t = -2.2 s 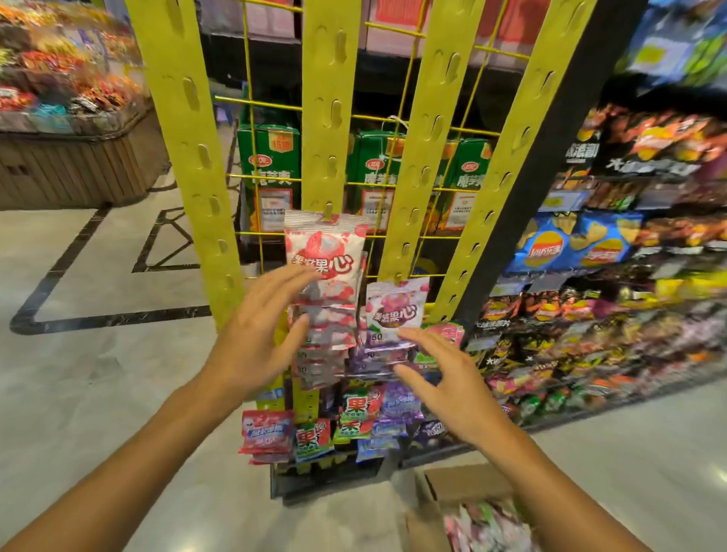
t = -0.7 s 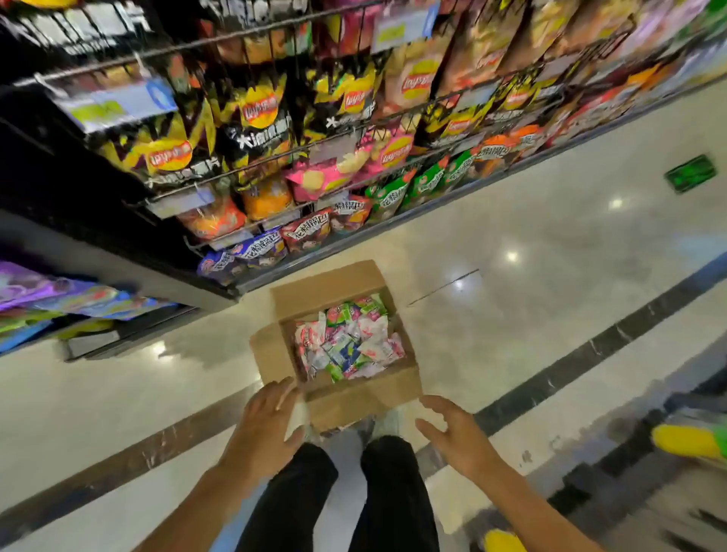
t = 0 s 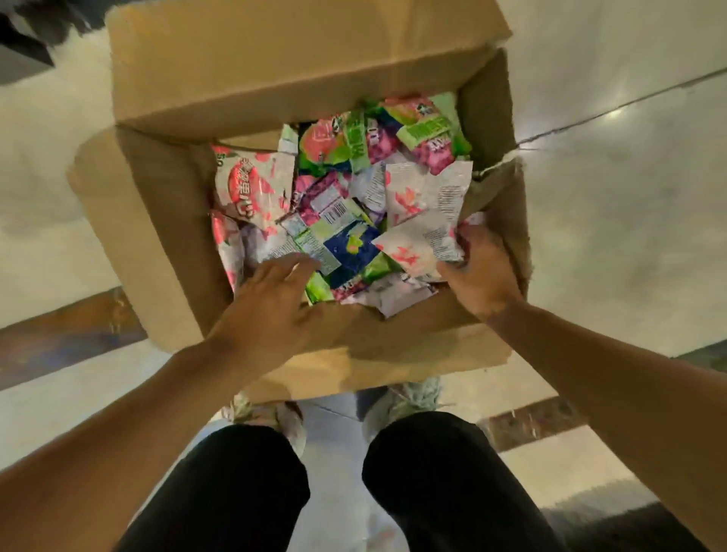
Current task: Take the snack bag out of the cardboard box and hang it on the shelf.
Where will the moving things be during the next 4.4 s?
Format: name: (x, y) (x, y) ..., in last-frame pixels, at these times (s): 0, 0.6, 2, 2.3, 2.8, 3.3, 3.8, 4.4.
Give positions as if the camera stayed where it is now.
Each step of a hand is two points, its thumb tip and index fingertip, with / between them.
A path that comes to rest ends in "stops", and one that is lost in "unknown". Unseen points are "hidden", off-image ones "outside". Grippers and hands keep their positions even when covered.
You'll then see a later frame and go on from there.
pink-and-white lychee candy bag: (418, 246) (404, 244) (296, 273) (295, 255) hidden hidden hidden hidden
pink-and-white lychee candy bag: (428, 192) (428, 192) (430, 231) (360, 260) hidden hidden hidden hidden
left hand: (319, 305)/(314, 265) (429, 298)/(392, 256) (311, 275)/(308, 250) (314, 277)/(322, 249) unknown
right hand: (431, 258)/(449, 230) (417, 307)/(420, 287) (415, 263)/(433, 267) (329, 304)/(356, 313) unknown

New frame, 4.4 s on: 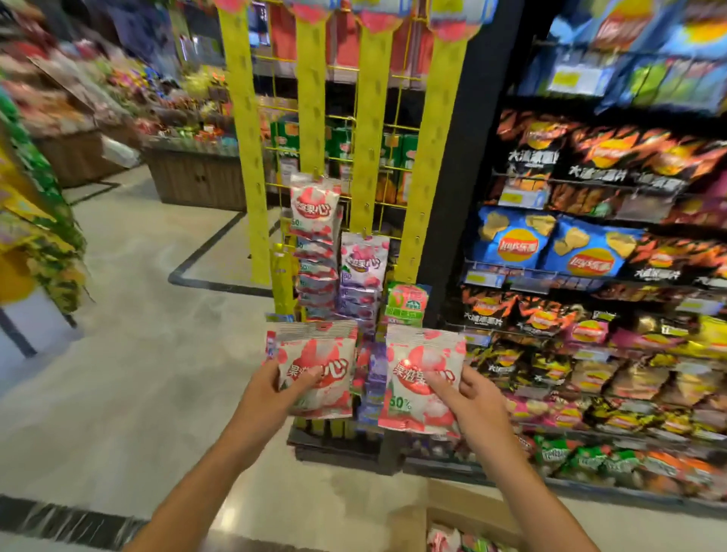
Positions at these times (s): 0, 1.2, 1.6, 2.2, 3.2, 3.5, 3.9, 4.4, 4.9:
pink-and-white lychee candy bag: (317, 369) (282, 166) (294, 150) (304, 168) (293, 174) stops
pink-and-white lychee candy bag: (423, 380) (362, 180) (368, 169) (359, 171) (305, 148) (314, 133) (315, 128) (308, 150) (298, 143)
left hand: (318, 370)/(316, 354) (278, 167)/(260, 135) (290, 152)/(280, 129) (304, 166)/(295, 148) (283, 149)/(281, 124) (283, 118)/(279, 96) (295, 100)/(297, 88) (296, 126)/(298, 96) (282, 151)/(278, 107)
right hand: (429, 378)/(429, 366) (365, 172)/(366, 164) (370, 160)/(370, 153) (359, 162)/(359, 154) (309, 147)/(316, 135) (316, 131)/(325, 120) (321, 127)/(328, 120) (316, 147)/(321, 142) (313, 179)/(324, 158)

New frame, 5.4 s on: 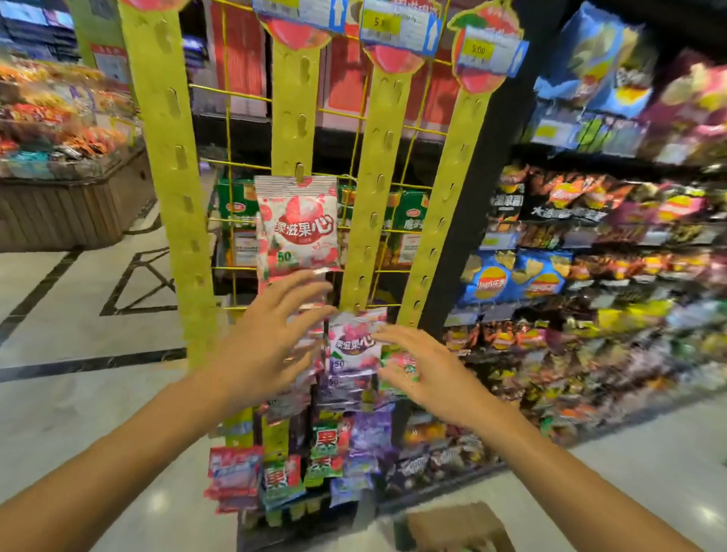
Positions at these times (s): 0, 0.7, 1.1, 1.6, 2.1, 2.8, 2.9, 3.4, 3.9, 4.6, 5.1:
left hand: (322, 345)/(331, 310) outside outside outside outside outside outside outside outside outside outside
right hand: (378, 370)/(372, 332) outside outside outside outside outside outside outside (488, 551)/(483, 548) outside outside

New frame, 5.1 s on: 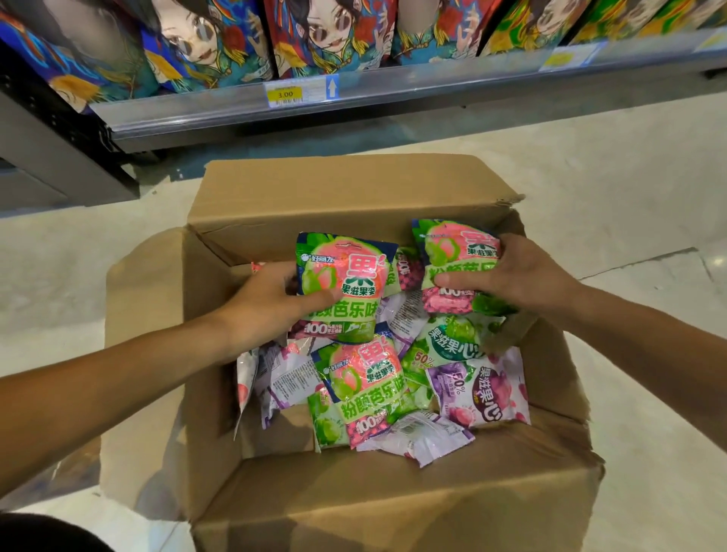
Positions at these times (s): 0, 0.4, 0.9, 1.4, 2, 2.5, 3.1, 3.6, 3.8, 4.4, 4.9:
green-and-pink guava candy bag: (340, 288) (320, 326) hidden hidden hidden hidden hidden hidden hidden hidden hidden
green-and-pink guava candy bag: (460, 267) (492, 306) hidden hidden hidden hidden hidden hidden hidden hidden hidden
left hand: (339, 292)/(340, 285) (324, 339)/(320, 320) unknown
right hand: (438, 278)/(452, 264) (487, 315)/(477, 278) unknown

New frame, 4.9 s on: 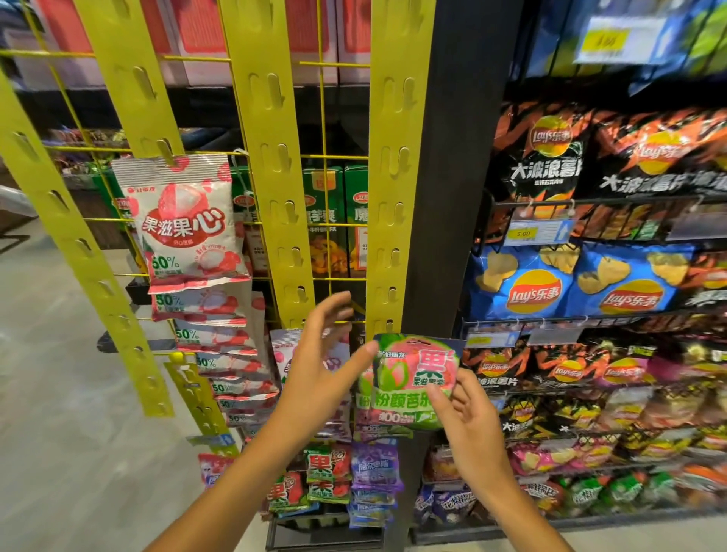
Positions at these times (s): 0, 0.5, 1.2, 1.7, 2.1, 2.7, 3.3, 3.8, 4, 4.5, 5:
green-and-pink guava candy bag: (409, 381) (400, 367) (400, 383) (394, 372) (389, 361) stops
left hand: (375, 346)/(352, 296) (387, 333)/(387, 312) (378, 352)/(385, 334) (379, 368)/(377, 333) (325, 528)/(329, 458) outside outside outside outside outside outside
right hand: (428, 391)/(427, 374) (420, 372)/(418, 358) (417, 386)/(416, 375) (417, 412)/(428, 373) (419, 533)/(416, 467) outside outside outside outside outside outside

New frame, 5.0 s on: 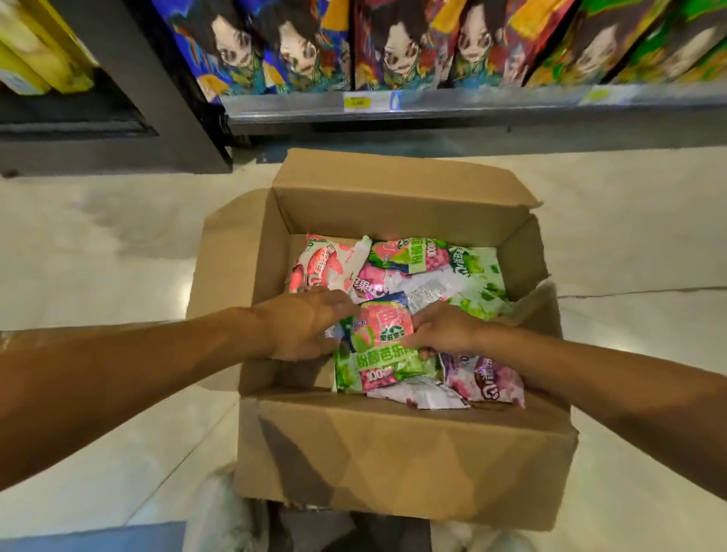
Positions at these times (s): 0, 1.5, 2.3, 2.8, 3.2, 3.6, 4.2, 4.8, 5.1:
green-and-pink guava candy bag: (381, 341) (355, 286) (375, 327) hidden hidden hidden hidden hidden hidden
green-and-pink guava candy bag: (409, 255) (425, 291) (462, 323) hidden hidden hidden hidden hidden hidden
left hand: (341, 339)/(363, 303) (361, 319)/(362, 297) (379, 361)/(378, 332) unknown
right hand: (401, 344)/(414, 350) (418, 285)/(425, 253) (458, 332)/(463, 321) unknown

